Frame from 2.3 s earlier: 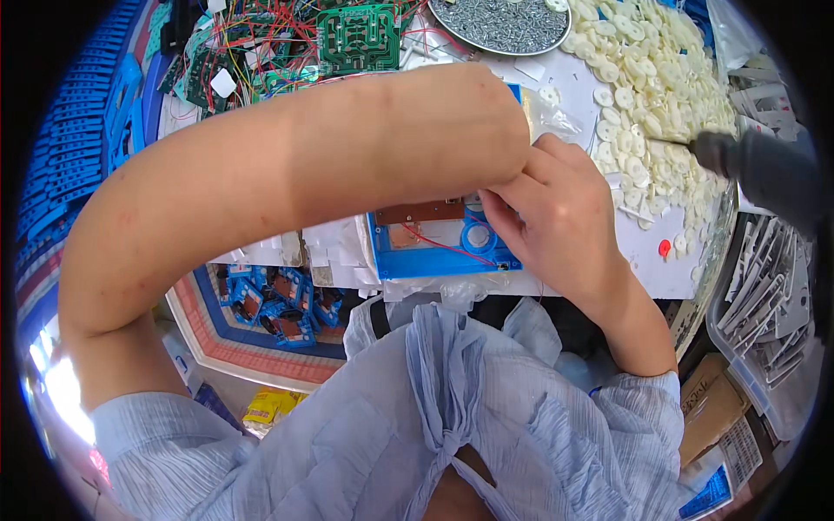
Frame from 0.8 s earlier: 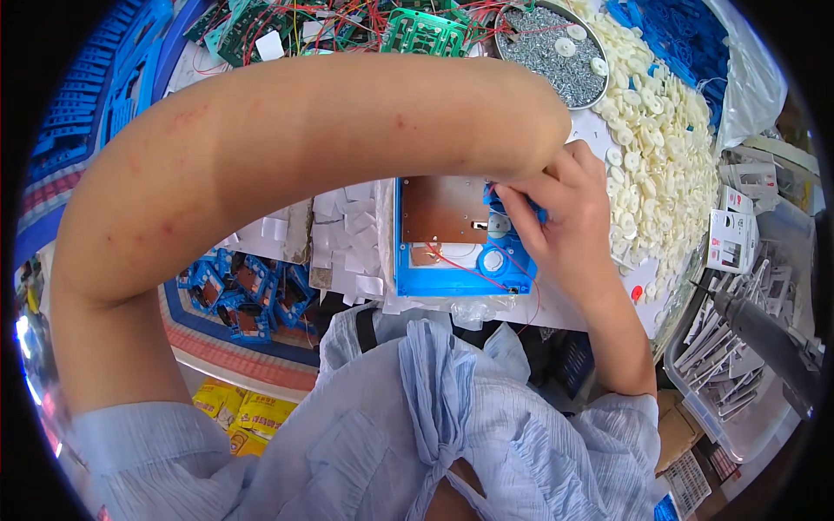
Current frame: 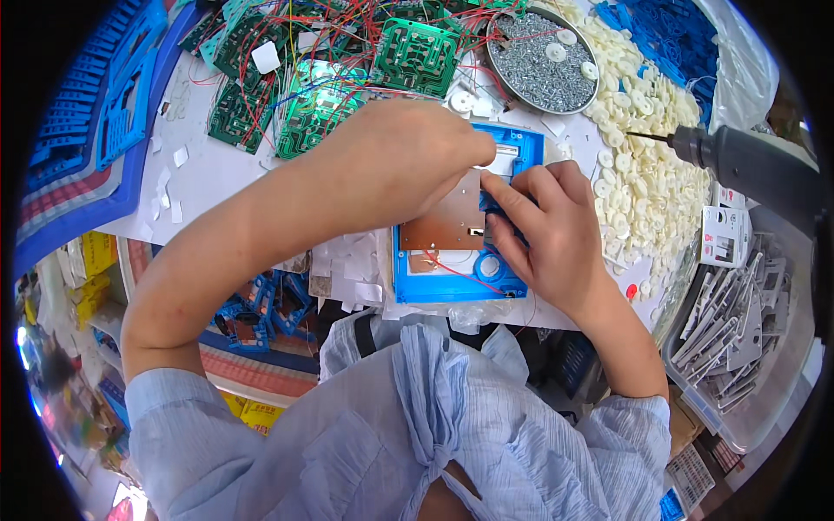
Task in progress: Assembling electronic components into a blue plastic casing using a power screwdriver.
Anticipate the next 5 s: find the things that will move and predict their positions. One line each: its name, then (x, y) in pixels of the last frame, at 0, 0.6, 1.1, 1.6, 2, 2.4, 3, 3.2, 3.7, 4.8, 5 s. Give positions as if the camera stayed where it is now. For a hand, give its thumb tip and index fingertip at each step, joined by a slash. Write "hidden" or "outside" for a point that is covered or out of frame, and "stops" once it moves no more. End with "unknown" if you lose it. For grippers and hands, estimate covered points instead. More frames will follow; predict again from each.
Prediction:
black plastic bracket: hidden hidden hidden hidden hidden hidden hidden hidden hidden (558, 30) (491, 183)
small black switch with thin wires: hidden hidden hidden hidden hidden (454, 152) (466, 153) (471, 162) (463, 161) (422, 144) (426, 149)
left hand: (451, 169)/(468, 160) (339, 134)/(350, 116) (275, 109)/(263, 114) (399, 184)/(400, 153) (416, 220)/(416, 210) (429, 154)/(430, 127) (449, 164)/(444, 155) (454, 171)/(449, 163) (444, 168)/(445, 162) (408, 154)/(406, 149) (404, 157)/(402, 147)
right hand: (500, 222)/(492, 181) (513, 237)/(501, 200) (531, 228)/(520, 198) (467, 196)/(466, 155) (414, 122)/(413, 97) (469, 162)/(464, 141) (496, 195)/(494, 149) (503, 198)/(490, 145) (513, 202)/(489, 139) (608, 42)/(590, 40) (550, 179)/(536, 180)

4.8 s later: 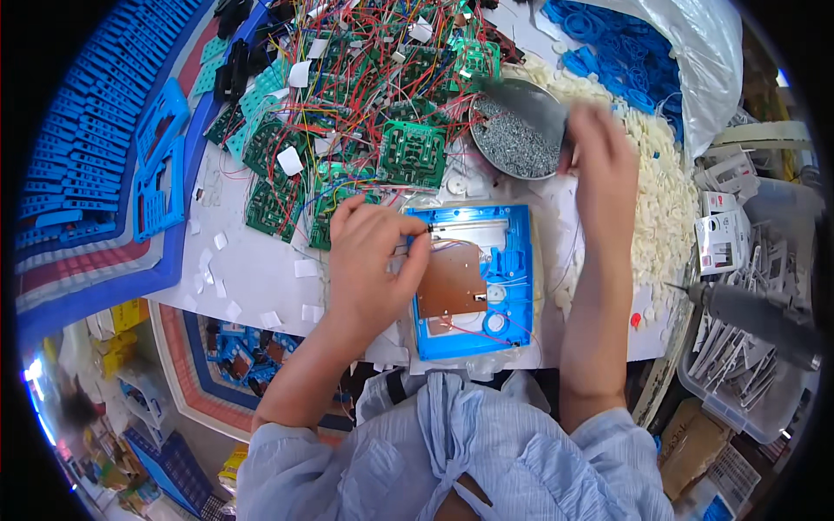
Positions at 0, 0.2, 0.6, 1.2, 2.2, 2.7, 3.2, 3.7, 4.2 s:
black plastic bracket: (528, 107) (489, 255) (465, 283) (485, 278) (497, 278) (493, 274) (487, 277) (479, 273) (481, 268)
small black switch with thin wires: (430, 229) (433, 234) (433, 238) (470, 258) hidden hidden hidden hidden hidden
left hand: (420, 239)/(417, 235) (417, 242)/(414, 235) (419, 246)/(418, 242) (448, 268)/(454, 259) (442, 264)/(442, 258) (435, 254)/(440, 254) (436, 256)/(433, 251) (438, 257)/(439, 250) (440, 252)/(440, 242)
right hand: (570, 109)/(557, 108) (535, 245)/(526, 246) (496, 266)/(502, 260) (500, 301)/(503, 253) (483, 290)/(483, 246) (480, 290)/(480, 246) (489, 288)/(470, 246) (484, 289)/(477, 244) (485, 285)/(480, 239)

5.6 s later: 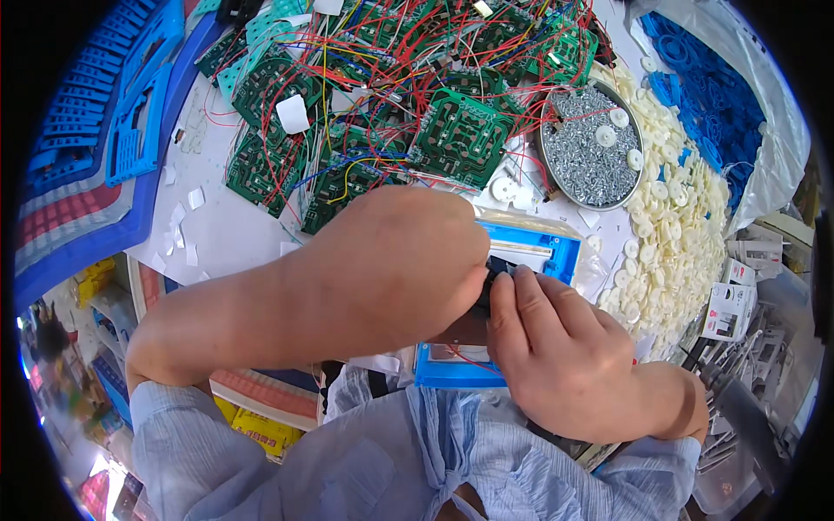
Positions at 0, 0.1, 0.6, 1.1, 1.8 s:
left hand: (461, 276)/(453, 268) (471, 262)/(456, 254) (476, 260)/(458, 250) (478, 260)/(459, 255) (475, 253)/(454, 247)

